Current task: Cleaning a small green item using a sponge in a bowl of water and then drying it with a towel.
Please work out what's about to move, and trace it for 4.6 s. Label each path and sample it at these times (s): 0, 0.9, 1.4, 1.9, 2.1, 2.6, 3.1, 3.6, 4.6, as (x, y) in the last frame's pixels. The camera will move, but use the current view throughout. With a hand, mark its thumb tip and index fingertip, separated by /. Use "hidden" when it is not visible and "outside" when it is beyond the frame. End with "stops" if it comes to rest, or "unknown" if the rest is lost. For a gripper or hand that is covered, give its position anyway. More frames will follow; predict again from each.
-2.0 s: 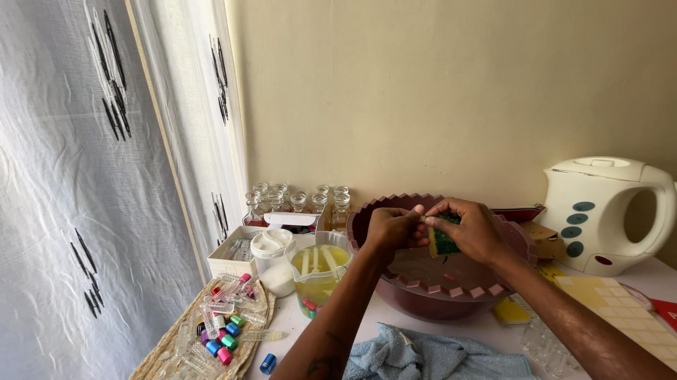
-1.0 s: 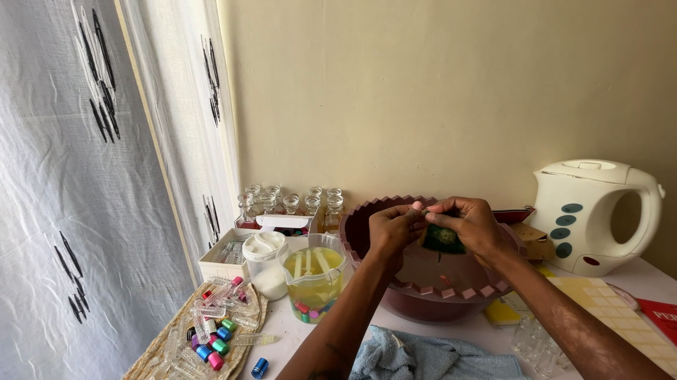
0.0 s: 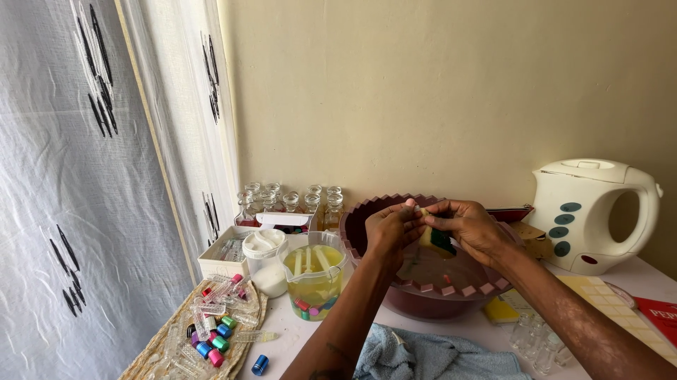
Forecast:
left hand: (413, 201)/(416, 208) (420, 205)/(420, 216) (417, 205)/(422, 224) (415, 206)/(425, 230) (412, 202)/(426, 228) (423, 207)/(428, 226) (426, 218)/(425, 217) (414, 221)/(421, 223) (415, 205)/(423, 229)

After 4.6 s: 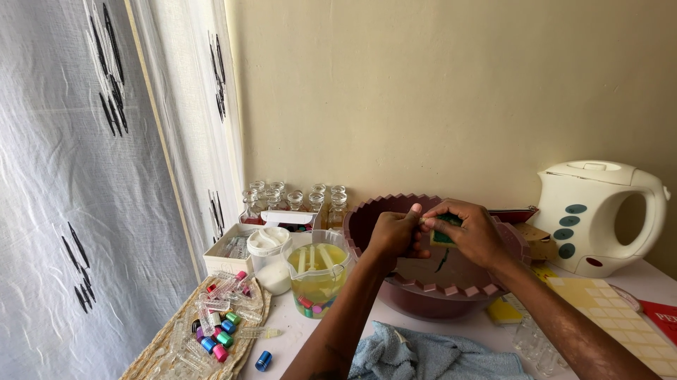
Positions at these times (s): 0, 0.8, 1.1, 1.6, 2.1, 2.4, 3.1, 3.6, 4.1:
left hand: (421, 206)/(429, 230) (418, 207)/(425, 231) (422, 207)/(426, 233) (417, 203)/(427, 232) (425, 217)/(429, 224) (426, 220)/(428, 223) (423, 223)/(425, 228) (419, 225)/(426, 225) (421, 215)/(424, 222)

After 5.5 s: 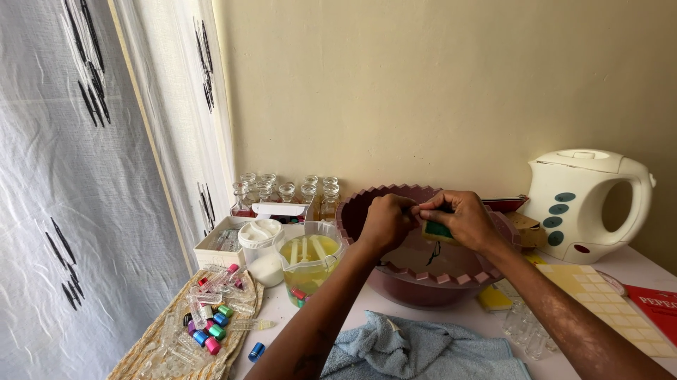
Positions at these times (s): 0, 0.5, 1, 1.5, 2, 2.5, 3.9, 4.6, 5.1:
green and yellow sponge: (437, 228) (434, 224) (436, 229) (444, 235) (448, 233) (442, 265) (413, 204) (412, 207) (422, 218)
left hand: (414, 205)/(419, 210) (414, 207)/(420, 215) (417, 209)/(420, 219) (415, 210)/(420, 203) (400, 212)/(401, 208) (406, 217)/(404, 220) (404, 189)/(406, 199) (400, 189)/(399, 206) (408, 192)/(411, 204)
right hand: (418, 216)/(417, 210) (421, 211)/(418, 207) (418, 217)/(417, 211) (423, 215)/(425, 209) (427, 218)/(425, 208) (457, 285)/(443, 270) (408, 198)/(408, 181) (401, 198)/(399, 188) (408, 205)/(409, 199)

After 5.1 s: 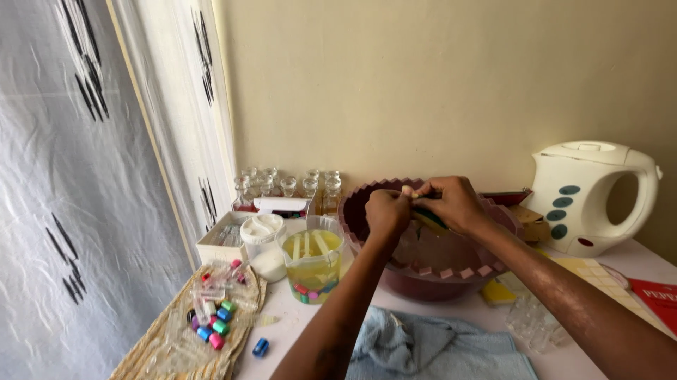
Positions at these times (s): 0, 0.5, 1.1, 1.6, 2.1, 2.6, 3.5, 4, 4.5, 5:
green and yellow sponge: (425, 213) (451, 260) (412, 198) (418, 201) (417, 197) (421, 196) (427, 229) (408, 197) (417, 205) (425, 208)
left hand: (411, 187)/(414, 199) (413, 209)/(407, 206) (400, 201)/(406, 205) (411, 198)/(415, 207) (412, 200)/(417, 210) (424, 201)/(421, 208) (409, 202)/(403, 209) (411, 196)/(408, 205) (414, 199)/(411, 207) (417, 198)/(418, 206)
right hand: (412, 200)/(412, 194) (459, 305)/(460, 285) (408, 205)/(404, 186) (412, 184)/(428, 209) (414, 193)/(414, 196) (414, 193)/(415, 189) (419, 223)/(417, 208) (409, 208)/(401, 179) (418, 203)/(405, 192) (423, 203)/(421, 196)

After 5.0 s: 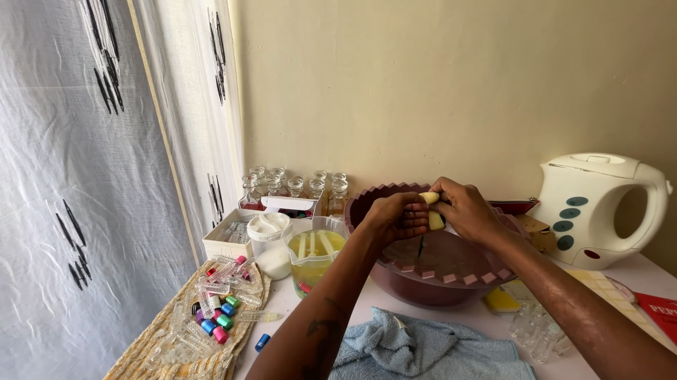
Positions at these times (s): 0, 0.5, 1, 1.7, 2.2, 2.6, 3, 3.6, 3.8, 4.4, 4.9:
green and yellow sponge: (432, 210) (440, 226) (388, 292) stops
small clear glass vial: hidden (418, 215) hidden hidden hidden hidden hidden (381, 303) (376, 300) (375, 292) (382, 290)
light blue towel: (426, 344) (426, 344) (426, 344) (405, 364) (402, 361) (398, 366) (395, 368) (398, 361) stops
left hand: (423, 201)/(424, 208) (425, 209)/(418, 213) (395, 221)/(399, 215) (389, 322)/(380, 323) (387, 301)/(387, 301) (382, 293)/(375, 311) (380, 288)/(376, 320) (381, 327)/(401, 312) (381, 311)/(379, 303) (383, 318)/(369, 305) (378, 316)/(380, 299)
right hand: (429, 206)/(428, 199) (441, 219)/(435, 211) (440, 302)/(433, 300) (400, 313)/(399, 314) (393, 312)/(392, 287) (384, 310)/(389, 318) (379, 315)/(379, 305) (396, 304)/(389, 295) (399, 309)/(387, 290) (399, 310)/(388, 292) (389, 314)/(385, 295)

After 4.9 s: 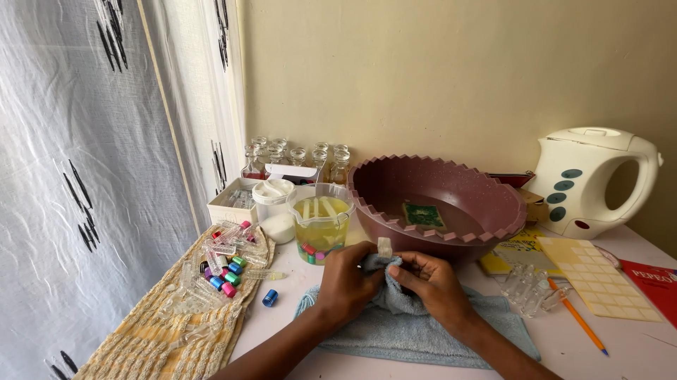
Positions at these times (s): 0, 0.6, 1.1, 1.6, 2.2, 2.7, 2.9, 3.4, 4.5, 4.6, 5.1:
small clear glass vial: (384, 248) (386, 253) (379, 239) (376, 254) (367, 244) hidden hidden hidden hidden hidden hidden
left hand: (381, 271)/(383, 255) (379, 281)/(384, 245) (384, 268)/(376, 239) (391, 270)/(393, 272) (376, 247)/(367, 242) (391, 268)/(385, 269) (386, 257)/(389, 252) (399, 285)/(396, 287) (392, 276)/(394, 269) (390, 275)/(395, 270) (389, 277)/(390, 277)
right hand: (391, 270)/(386, 254) (390, 269)/(392, 273) (392, 271)/(382, 258) (395, 281)/(395, 259) (396, 270)/(397, 252) (401, 290)/(392, 245) (392, 290)/(394, 251) (421, 253)/(409, 245) (407, 282)/(396, 286) (396, 279)/(382, 274) (404, 270)/(380, 278)

